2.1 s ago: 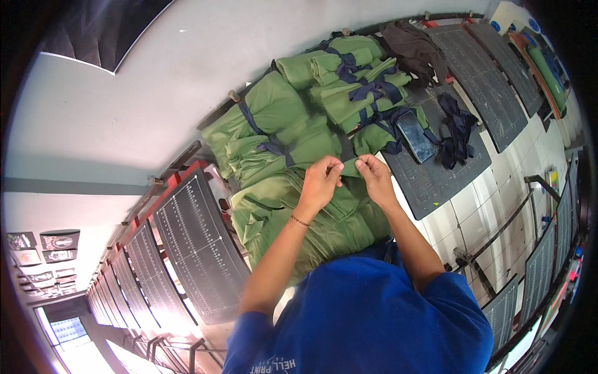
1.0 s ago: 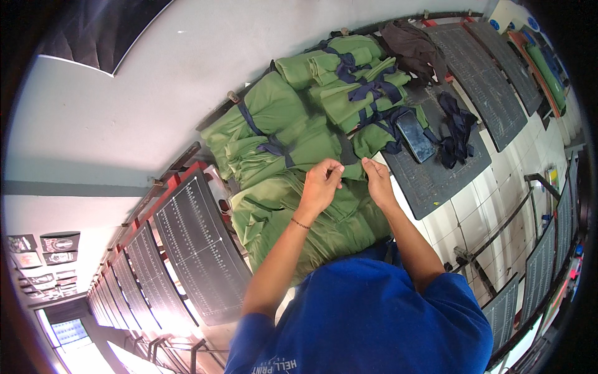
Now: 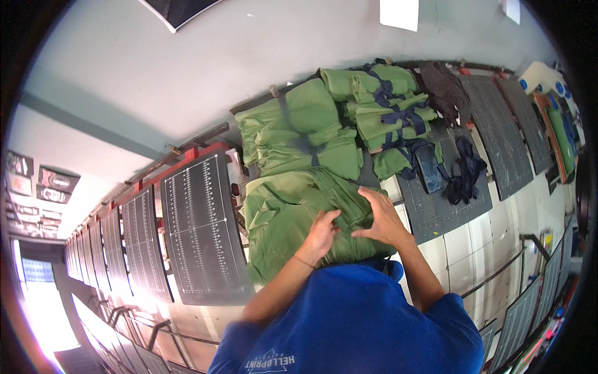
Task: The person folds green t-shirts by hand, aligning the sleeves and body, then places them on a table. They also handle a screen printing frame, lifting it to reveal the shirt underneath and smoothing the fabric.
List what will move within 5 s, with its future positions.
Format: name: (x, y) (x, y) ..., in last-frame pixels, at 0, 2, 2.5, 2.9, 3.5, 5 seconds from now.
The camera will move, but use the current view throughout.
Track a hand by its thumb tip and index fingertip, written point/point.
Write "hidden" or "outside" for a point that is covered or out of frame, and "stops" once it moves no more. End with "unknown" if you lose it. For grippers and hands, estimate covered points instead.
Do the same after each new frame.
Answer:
bunch of green shirts: (304, 220) (256, 299) outside outside (163, 361) (121, 341)
green shirt: hidden hidden (237, 337) (193, 319) (229, 261) (177, 262)
left hand: (336, 212)/(339, 206) (258, 322)/(250, 316) outside outside (154, 363)/(154, 360) (116, 340)/(117, 337)
right hand: (359, 219)/(363, 191) (355, 348)/(358, 334) (207, 362)/(211, 351) (136, 297)/(140, 298) (185, 199)/(189, 194) (155, 234)/(157, 233)

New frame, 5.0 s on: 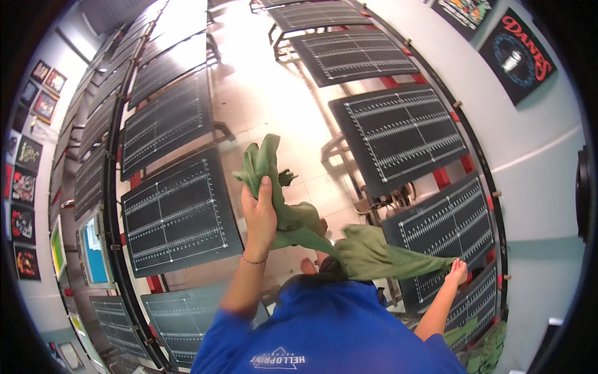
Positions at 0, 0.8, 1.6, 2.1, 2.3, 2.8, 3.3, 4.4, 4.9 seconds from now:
bunch of green shirts: (276, 201) (240, 105) (237, 47) (246, 34) (246, 28) (244, 18) (237, 16) (227, 8) (219, 4)
green shirt: hidden hidden (367, 129) (368, 86) (368, 86) (368, 86) (368, 86) (368, 86) hidden
green shirt: hidden hidden hidden hidden hidden hidden hidden (322, 83) (258, 3)
left hand: (265, 177)/(268, 169) (227, 84)/(228, 83) (230, 38)/(233, 39) (248, 31)/(247, 30) (249, 30)/(247, 29) (245, 17)/(244, 17) (245, 17)/(245, 16) (226, 5)/(228, 6) outside
right hand: (461, 257)/(460, 257) (261, 136)/(263, 132) (455, 133)/(454, 137) (259, 29)/(260, 33) (250, 25)/(251, 28) (263, 16)/(261, 21) (248, 12)/(248, 15) (376, 76)/(374, 78) (226, 15)/(226, 13)

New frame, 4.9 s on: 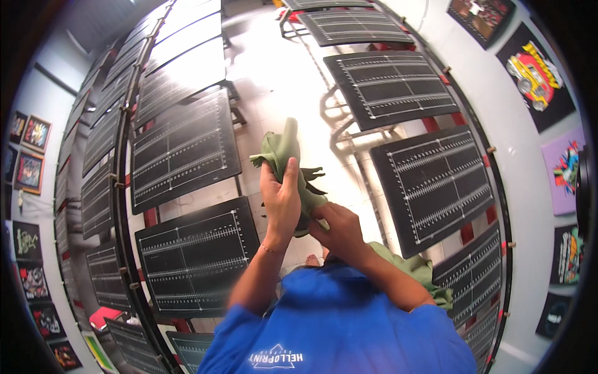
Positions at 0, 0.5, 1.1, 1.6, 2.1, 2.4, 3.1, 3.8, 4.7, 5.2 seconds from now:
bunch of green shirts: (294, 178) (297, 118) (306, 84) (271, 54) (261, 50) (270, 43) (264, 22) (239, 19) outside outside
green shirt: hidden hidden (346, 81) (394, 175) (367, 63) hidden hidden hidden hidden hidden
green shirt: hidden hidden hidden hidden hidden hidden (357, 107) (283, 7) hidden hidden
green shirt: hidden hidden hidden hidden hidden hidden hidden (295, 14) (326, 13) (326, 13)
left hand: (293, 160)/(291, 152) (306, 130)/(297, 120) (299, 72)/(298, 69) (274, 54)/(274, 49) (268, 53)/(265, 51) (274, 48)/(271, 44) (253, 20)/(252, 17) (236, 17)/(235, 19) outside/(242, 1) outside
right hand: (316, 223)/(316, 215) (310, 124)/(311, 122) (374, 113)/(368, 116) (489, 198)/(486, 197) (269, 48)/(270, 51) (276, 41)/(275, 45) (426, 113)/(423, 113) outside outside outside

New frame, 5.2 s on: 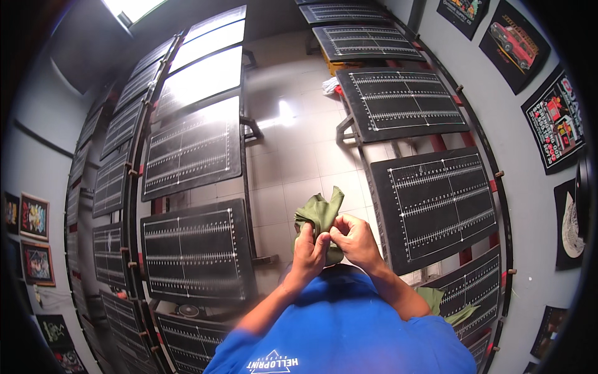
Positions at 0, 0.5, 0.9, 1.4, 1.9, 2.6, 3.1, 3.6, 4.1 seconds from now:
bunch of green shirts: (320, 217) (310, 157) (268, 111) (270, 89) (272, 70) (284, 33) (270, 28) (263, 12) (262, 6)
green shirt: hidden (343, 188) (375, 204) (379, 189) hidden hidden hidden hidden hidden
green shirt: hidden hidden hidden hidden (305, 76) (359, 70) stops
green shirt: hidden hidden hidden hidden hidden hidden hidden (346, 72) outside
left hand: (327, 232)/(321, 225) (296, 149)/(299, 147) (251, 94)/(259, 93) (266, 82)/(268, 84) (261, 68)/(261, 72) (278, 33)/(281, 38) (264, 27)/(266, 31) (250, 12)/(253, 13) (249, 9)/(253, 10)
right hand: (330, 229)/(332, 229) (362, 198)/(355, 196) (448, 240)/(444, 238) (415, 134)/(413, 135) (314, 64)/(310, 70) (291, 35)/(294, 38) (288, 31)/(289, 32) (396, 65)/(397, 69) outside

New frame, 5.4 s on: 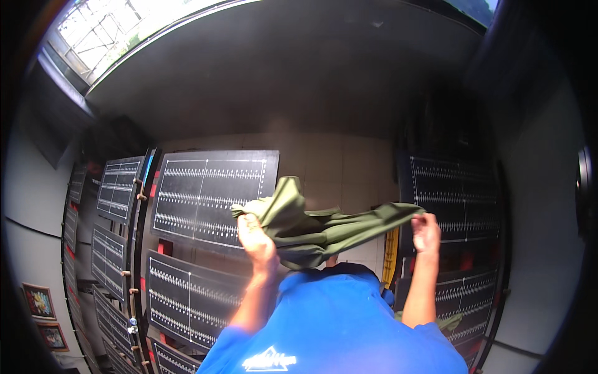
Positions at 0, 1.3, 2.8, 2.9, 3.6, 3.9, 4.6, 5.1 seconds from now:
bunch of green shirts: (285, 224) (261, 322) outside outside outside outside outside outside
green shirt: (364, 227) (405, 199) hidden hidden hidden hidden hidden hidden
green shirt: hidden (327, 222) (210, 277) stops
left hand: (250, 215)/(260, 216) (235, 352)/(236, 346) outside outside outside outside outside outside
right hand: (426, 214)/(424, 215) (364, 146)/(358, 147) (230, 372)/(229, 372) (230, 372)/(230, 371) outside outside outside outside

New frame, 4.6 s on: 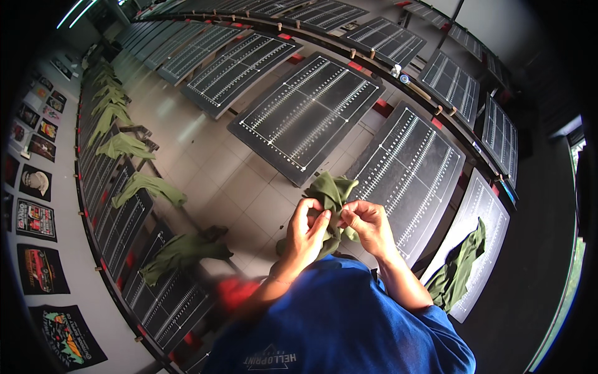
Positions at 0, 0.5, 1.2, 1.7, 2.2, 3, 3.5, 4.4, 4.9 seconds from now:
bunch of green shirts: (329, 206) (334, 207) (335, 207) (336, 211) (338, 217) (316, 212) (266, 215) (188, 233) (183, 216)
green shirt: hidden hidden hidden hidden hidden hidden (385, 189) (370, 212) (306, 217)
left hand: (327, 212)/(324, 214) (334, 221)/(333, 217) (330, 220)/(334, 220) (333, 225)/(333, 222) (327, 216)/(329, 216) (311, 218)/(304, 234) (171, 217)/(178, 213) (151, 221)/(158, 222) (161, 197)/(170, 193)
right hand: (343, 213)/(339, 215) (346, 216)/(340, 218) (346, 216)/(341, 220) (344, 224)/(341, 226) (361, 205)/(352, 205) (353, 228)/(345, 214) (483, 183)/(477, 179) (409, 133)/(412, 121) (289, 88)/(285, 97)

